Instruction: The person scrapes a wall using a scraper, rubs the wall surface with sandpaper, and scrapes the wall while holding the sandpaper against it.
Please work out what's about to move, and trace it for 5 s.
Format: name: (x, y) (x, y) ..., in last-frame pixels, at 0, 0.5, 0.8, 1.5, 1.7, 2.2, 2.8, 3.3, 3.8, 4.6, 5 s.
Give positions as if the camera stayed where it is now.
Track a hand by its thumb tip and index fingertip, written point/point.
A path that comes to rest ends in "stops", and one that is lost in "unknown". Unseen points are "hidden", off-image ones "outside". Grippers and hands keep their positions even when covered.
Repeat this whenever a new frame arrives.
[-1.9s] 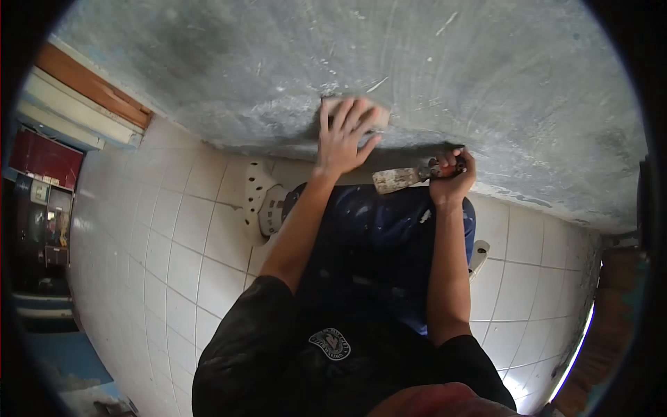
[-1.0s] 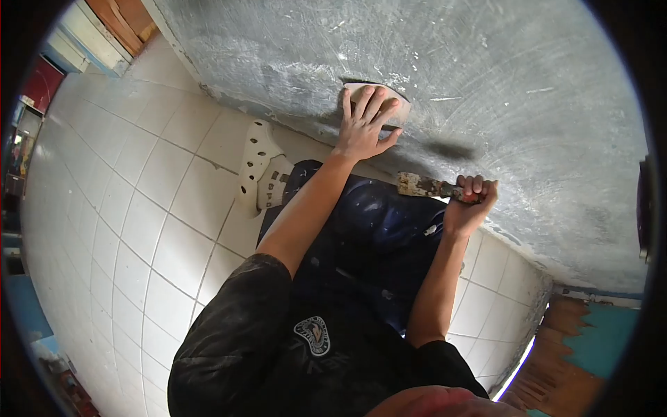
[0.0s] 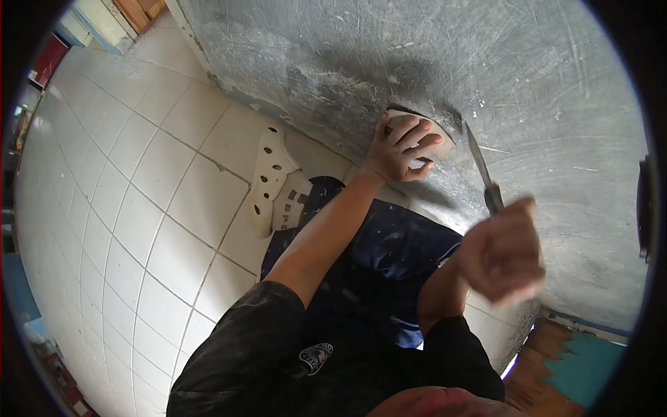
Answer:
metal paint scraper with dark handle: (490, 188) (490, 180) (492, 182) (494, 194) (497, 193) (497, 190) (506, 192) (537, 238) (545, 226) (570, 251) (580, 270)
right hand: (521, 283)/(496, 270) (528, 272)/(499, 261) (519, 262)/(492, 251) (474, 295)/(466, 265) (477, 299)/(470, 265) (475, 285)/(470, 258) (514, 275)/(491, 251) (543, 311)/(524, 306) (561, 285)/(533, 273) (559, 336)/(546, 306) (544, 350)/(547, 306)

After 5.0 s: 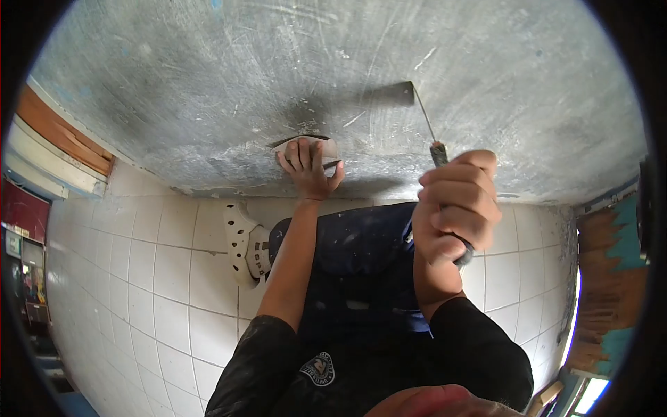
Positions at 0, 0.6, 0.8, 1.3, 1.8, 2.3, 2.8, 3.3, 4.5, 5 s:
metal paint scraper with dark handle: (437, 147) (402, 177) (377, 194) (375, 194) (375, 193) (375, 196) (374, 195) (372, 191) (374, 194) (391, 195)
pale folded sandpaper sheet: (306, 152) (305, 148) (304, 148) hidden (366, 46) (80, 70) (248, 158) (248, 161) hidden (249, 157)
right hand: (449, 261)/(439, 211) (374, 218)/(380, 201) (359, 235)/(363, 222) (355, 242)/(359, 230) (352, 241)/(354, 228) (354, 242)/(355, 229) (355, 239)/(351, 223) (350, 232)/(352, 191) (359, 217)/(394, 170) (379, 217)/(404, 169)

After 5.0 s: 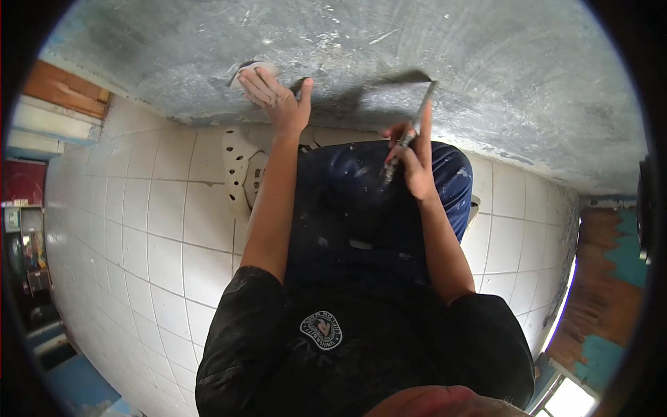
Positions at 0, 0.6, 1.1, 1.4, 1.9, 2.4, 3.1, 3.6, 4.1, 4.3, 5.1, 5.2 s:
metal paint scraper with dark handle: (413, 127) (371, 121) (363, 91) (366, 89) (366, 85) (367, 86) (345, 117) (353, 124) (351, 129) stops
pale folded sandpaper sheet: (255, 75) (254, 75) (256, 75) (256, 76) (256, 75) (258, 75) (253, 76) (252, 77) (243, 109) (236, 89) (226, 99) (227, 91)
left hand: (313, 82)/(255, 69) (315, 81)/(257, 69) (318, 82)/(260, 68) (317, 82)/(260, 68) (318, 82)/(260, 68) (318, 82)/(262, 68) (315, 82)/(258, 68) (312, 80)/(256, 69) (273, 82)/(232, 102) (284, 81)/(233, 86) (264, 80)/(228, 89) (268, 80)/(227, 82)
right hand: (398, 149)/(429, 102) (371, 127)/(361, 119) (361, 96)/(361, 81) (361, 97)/(362, 82) (361, 95)/(362, 79) (361, 95)/(365, 77) (352, 133)/(350, 119) (350, 139)/(354, 125) (350, 145)/(353, 131) (348, 146)/(350, 130) stops

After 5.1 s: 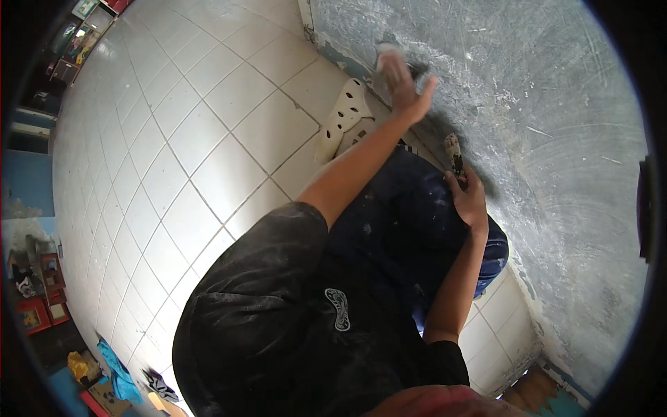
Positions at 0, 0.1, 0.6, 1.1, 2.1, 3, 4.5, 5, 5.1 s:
pale folded sandpaper sheet: (389, 58) (398, 55) (391, 53) (423, 58) (395, 65) (474, 97) (436, 69) (472, 98) (463, 91)
left hand: (433, 75)/(394, 53) (438, 79)/(402, 48) (422, 63)/(391, 44) (458, 91)/(426, 53) (437, 81)/(397, 56) (475, 143)/(479, 94) (469, 117)/(446, 68) (481, 157)/(491, 116) (482, 151)/(488, 109)

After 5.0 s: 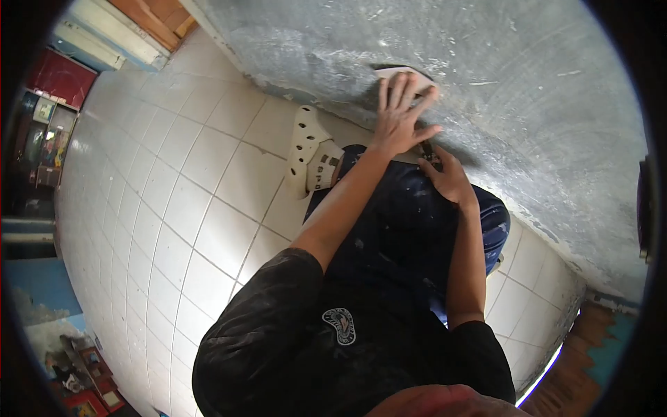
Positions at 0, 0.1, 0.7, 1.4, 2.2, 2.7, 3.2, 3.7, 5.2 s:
pale folded sandpaper sheet: (407, 81) (396, 78) (409, 85) (413, 85) (397, 73) (426, 89) (346, 84) (562, 112) (443, 82)
left hand: (441, 134)/(433, 89) (439, 127)/(428, 84) (437, 136)/(424, 88) (442, 148)/(432, 92) (431, 120)/(412, 73) (445, 146)/(441, 94) (366, 84)/(336, 73) (525, 132)/(565, 137) (465, 128)/(467, 91)

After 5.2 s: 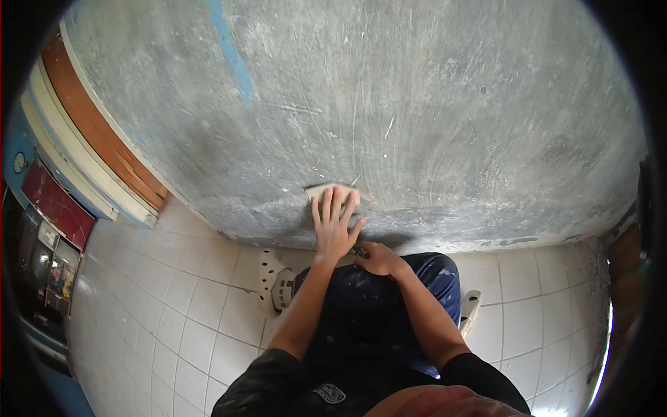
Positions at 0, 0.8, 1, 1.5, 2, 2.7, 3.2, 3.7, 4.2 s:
metal paint scraper with dark handle: (361, 251) (362, 251) (360, 249) (368, 254) (371, 258) (381, 193) (380, 190) (379, 189) (382, 184)
pale folded sandpaper sheet: (332, 196) (337, 199) (324, 207) stops
left hand: (365, 219)/(351, 192) (367, 225)/(354, 198) (349, 227)/(340, 206) stops
right hand: (354, 260)/(359, 248) (353, 259)/(358, 250) (356, 257)/(361, 248) (368, 271)/(364, 251) (379, 281)/(372, 257) (383, 214)/(381, 186) (381, 210)/(381, 180) stops

